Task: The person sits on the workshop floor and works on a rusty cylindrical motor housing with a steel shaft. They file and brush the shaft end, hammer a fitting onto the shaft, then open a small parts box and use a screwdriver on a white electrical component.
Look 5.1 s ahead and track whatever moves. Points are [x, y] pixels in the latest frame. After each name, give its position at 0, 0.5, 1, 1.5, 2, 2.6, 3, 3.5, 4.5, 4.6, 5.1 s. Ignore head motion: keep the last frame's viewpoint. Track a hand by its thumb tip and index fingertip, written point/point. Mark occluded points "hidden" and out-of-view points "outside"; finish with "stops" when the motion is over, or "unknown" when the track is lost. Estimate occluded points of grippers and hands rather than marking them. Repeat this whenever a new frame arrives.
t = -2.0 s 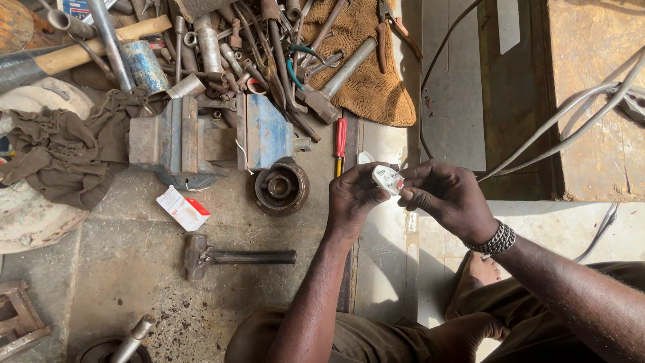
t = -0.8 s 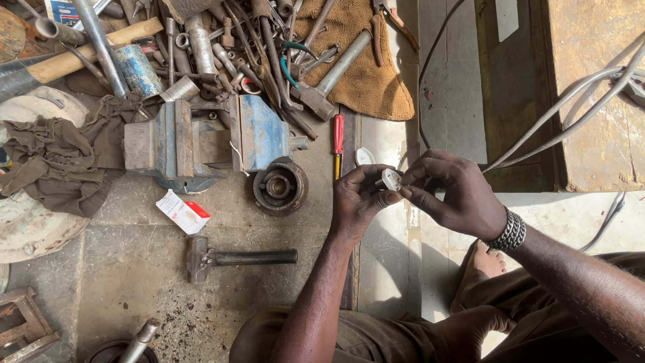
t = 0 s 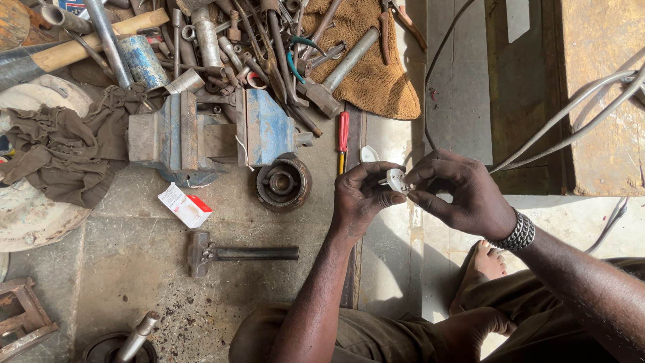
white electrical plug body: [397, 182] [402, 187] [398, 186] [402, 186] [400, 184] [396, 180] [383, 169] [325, 151] [335, 147] [334, 148] [331, 151]
long screwdriver with green handle and yellow shaft: hidden hidden hidden hidden hidden hidden hidden [342, 227] hidden hidden [457, 184]
left hand: [402, 197]/[395, 170] [406, 202]/[402, 175] [400, 202]/[395, 173] [404, 203]/[399, 176] [402, 201]/[398, 174] [393, 190]/[392, 168] [366, 165]/[381, 158] [307, 149]/[327, 145] [311, 143]/[329, 124] [311, 141]/[331, 123] [309, 142]/[329, 128]
right hand: [415, 197]/[410, 182] [415, 190]/[415, 180] [415, 189]/[416, 179] [414, 189]/[417, 177] [413, 187]/[417, 177] [417, 186]/[415, 173] [423, 177]/[422, 164] [397, 204]/[393, 186] [365, 242]/[345, 240] [357, 244]/[342, 240] [506, 191]/[522, 171]

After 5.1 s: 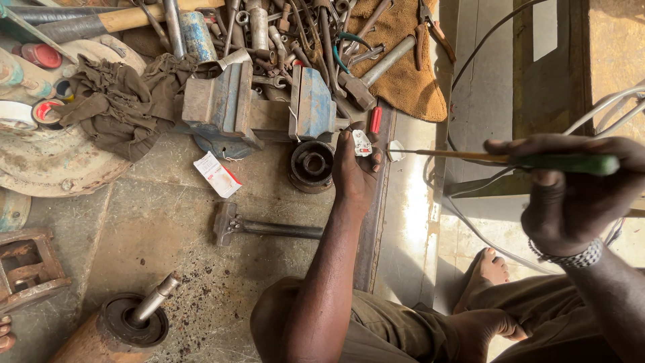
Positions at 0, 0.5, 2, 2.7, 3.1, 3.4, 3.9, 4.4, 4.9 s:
white electrical plug body: [362, 143] [381, 153] [385, 164] [388, 168] [378, 161] [364, 156] stops
long screwdriver with green handle and yellow shaft: [504, 158] [534, 149] [495, 158] [515, 157] [498, 157] [475, 177] [475, 173] [475, 174] [474, 180]
left hand: [343, 132]/[361, 122] [364, 140]/[385, 137] [376, 153]/[390, 151] [382, 156]/[394, 158] [370, 147]/[384, 149] [355, 143]/[369, 143] [349, 138]/[364, 139] stops
right hand: [542, 173]/[558, 155] [574, 153]/[637, 118] [534, 159]/[535, 146] [559, 158]/[553, 147] [531, 159]/[528, 148] [495, 186]/[481, 173] [498, 184]/[487, 168] [497, 187]/[486, 169] [487, 188]/[476, 181]

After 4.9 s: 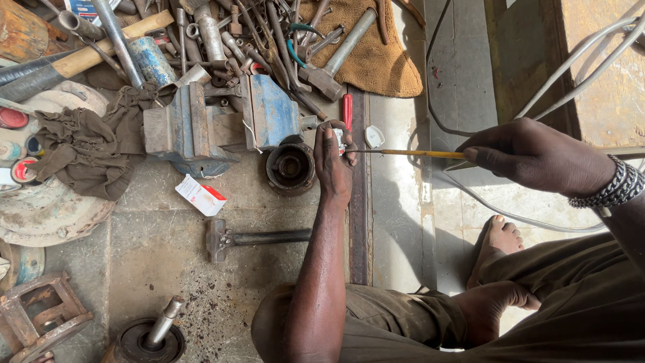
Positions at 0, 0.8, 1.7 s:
white electrical plug body: [340, 141] [326, 141] [325, 138]
long screwdriver with green handle and yellow shaft: [451, 154] [440, 169] [442, 170]
left hand: [325, 129]/[342, 128] [312, 131]/[328, 128] [311, 129]/[329, 126]
right hand: [469, 159]/[460, 151] [467, 169]/[462, 178] [480, 166]/[463, 170]

